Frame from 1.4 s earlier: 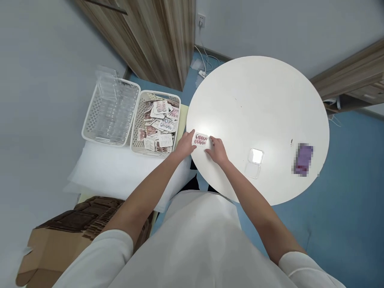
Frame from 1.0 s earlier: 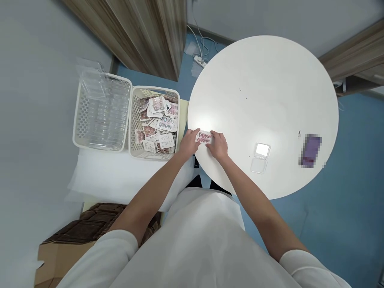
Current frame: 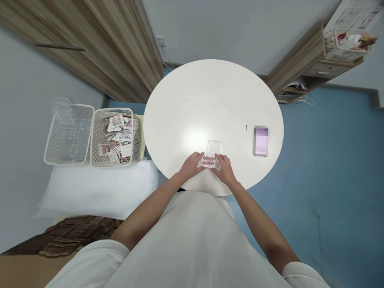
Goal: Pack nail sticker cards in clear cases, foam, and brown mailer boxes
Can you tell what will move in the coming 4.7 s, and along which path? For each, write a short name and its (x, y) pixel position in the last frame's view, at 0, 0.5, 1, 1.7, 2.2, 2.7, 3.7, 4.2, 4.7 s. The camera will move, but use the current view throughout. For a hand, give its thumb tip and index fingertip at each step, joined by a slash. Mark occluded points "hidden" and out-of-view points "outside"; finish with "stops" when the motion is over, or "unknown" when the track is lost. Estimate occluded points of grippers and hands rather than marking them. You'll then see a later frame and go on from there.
clear plastic hinged case: (214, 150) (214, 150) (215, 156) (208, 162) (201, 170) (196, 177) (216, 168) (218, 164) (200, 160)
pink nail sticker card: (209, 161) (215, 161) (215, 162) (209, 169) (199, 179) (195, 182) (216, 170) (218, 165) (200, 160)
left hand: (204, 167)/(205, 153) (210, 169)/(211, 155) (209, 168)/(205, 156) (203, 168)/(201, 164) (192, 176)/(193, 170) (187, 176)/(189, 169) (212, 178)/(212, 181) (215, 171)/(215, 176) (197, 170)/(193, 159)
right hand: (212, 168)/(214, 153) (218, 169)/(218, 156) (220, 170)/(221, 156) (216, 169)/(215, 160) (209, 168)/(208, 160) (207, 175)/(205, 169) (223, 174)/(224, 165) (224, 168)/(225, 161) (205, 163)/(208, 157)

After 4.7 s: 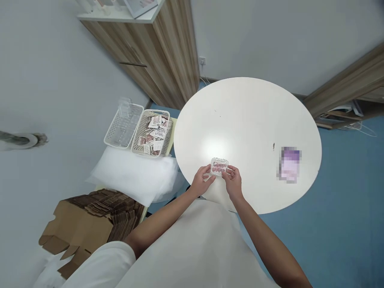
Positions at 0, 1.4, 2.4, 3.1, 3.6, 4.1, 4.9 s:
clear plastic hinged case: (219, 167) (184, 131) stops
pink nail sticker card: (219, 167) (184, 132) stops
white foam sheet: hidden hidden (138, 171) (138, 171) (138, 170) (140, 169) (170, 152)
left hand: (214, 177)/(212, 165) (182, 140)/(180, 130) (161, 185)/(159, 180) (133, 179)/(139, 176) (134, 181)/(137, 179) (131, 181)/(135, 179) unknown
right hand: (224, 172)/(227, 167) (185, 138)/(190, 131) (177, 174)/(176, 169) (141, 178)/(145, 166) (137, 183)/(137, 176) (133, 169)/(130, 170) (163, 165)/(164, 154)

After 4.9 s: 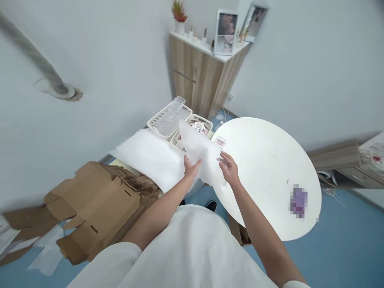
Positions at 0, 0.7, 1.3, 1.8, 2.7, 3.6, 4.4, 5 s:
clear plastic hinged case: (220, 142) (220, 142) (220, 142) (220, 142) (218, 146) (236, 177) (233, 191) (233, 191)
pink nail sticker card: (220, 142) (220, 142) (220, 142) (220, 142) (218, 146) (236, 177) (233, 191) (233, 191)
white foam sheet: (203, 155) (237, 182) (226, 175) (231, 179) stops
right hand: (220, 163)/(220, 154) (276, 192)/(269, 187) (239, 205)/(241, 191) (250, 202)/(252, 191) (221, 154)/(226, 147) (247, 186)/(250, 178) (250, 211)/(249, 202) (250, 208)/(247, 209)

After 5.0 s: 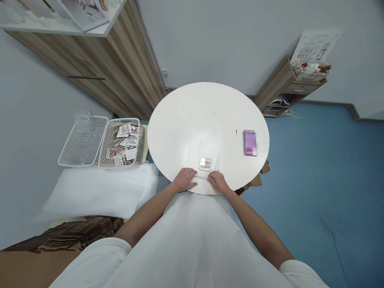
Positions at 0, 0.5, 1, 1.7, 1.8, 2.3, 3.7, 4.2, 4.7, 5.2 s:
white foam sheet: (202, 155) (205, 156) (205, 157) (205, 160) (204, 164) (204, 161) (201, 168) (200, 168) (200, 163) (200, 162)
left hand: (196, 181)/(196, 177) (192, 177)/(193, 179) (193, 167)/(194, 165) (198, 176)/(201, 170) (197, 178)/(200, 172) (198, 165)/(198, 164) (195, 175)/(197, 164) (191, 168)/(192, 163) (183, 156)/(181, 154) (198, 172)/(201, 162)
right hand: (209, 177)/(208, 179) (210, 189)/(212, 180) (215, 173)/(218, 166) (205, 178)/(205, 172) (205, 180)/(205, 174) (206, 165)/(205, 167) (201, 175)/(201, 166) (203, 167)/(202, 165) (213, 159)/(212, 155) (208, 162)/(213, 157)

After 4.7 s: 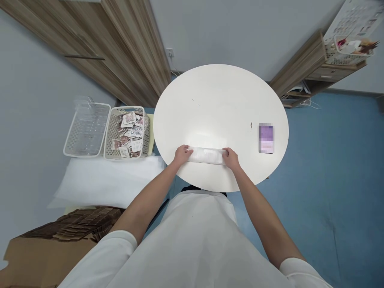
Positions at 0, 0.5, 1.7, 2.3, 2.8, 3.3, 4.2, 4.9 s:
white foam sheet: (206, 155) (208, 155) (218, 155) (214, 156) (215, 157) (220, 151) (222, 152) (220, 158)
left hand: (192, 150)/(189, 148) (207, 168)/(211, 157) (216, 180)/(219, 169) (207, 162)/(195, 161) (212, 163)/(204, 161) (224, 164)/(224, 162) (223, 167)/(223, 159) (216, 167)/(217, 165)
right hand: (224, 155)/(223, 150) (218, 158)/(223, 152) (224, 170)/(225, 161) (224, 165)/(222, 156) (224, 165)/(222, 156) (225, 166)/(222, 157) (227, 167)/(223, 158) (224, 165)/(222, 164)

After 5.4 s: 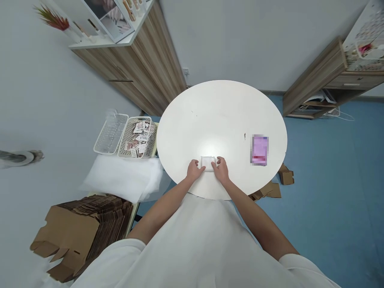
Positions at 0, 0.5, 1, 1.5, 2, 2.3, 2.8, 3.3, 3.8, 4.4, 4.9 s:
white foam sheet: (208, 163) (208, 163) (175, 148) (163, 138) stops
flat brown cardboard mailer box: (66, 238) (66, 238) (66, 238) (66, 238) (66, 238) (66, 238) (66, 238) (73, 236) (69, 235) (51, 244) (77, 226)
left hand: (205, 167)/(199, 163) (204, 168)/(202, 164) (173, 156)/(172, 150) (161, 146)/(160, 138) (163, 155)/(160, 147) (161, 175)/(162, 168) (129, 208)/(132, 199) (90, 253)/(85, 248) (80, 253)/(89, 248) (62, 272)/(73, 262) (85, 259)/(74, 245)
right hand: (214, 164)/(217, 158) (215, 168)/(217, 164) (180, 156)/(182, 150) (167, 146)/(171, 139) (168, 158)/(173, 149) (175, 168)/(177, 163) (138, 190)/(140, 181) (81, 223)/(73, 217) (67, 225)/(70, 217) (57, 257)/(70, 237) (94, 209)/(97, 197)

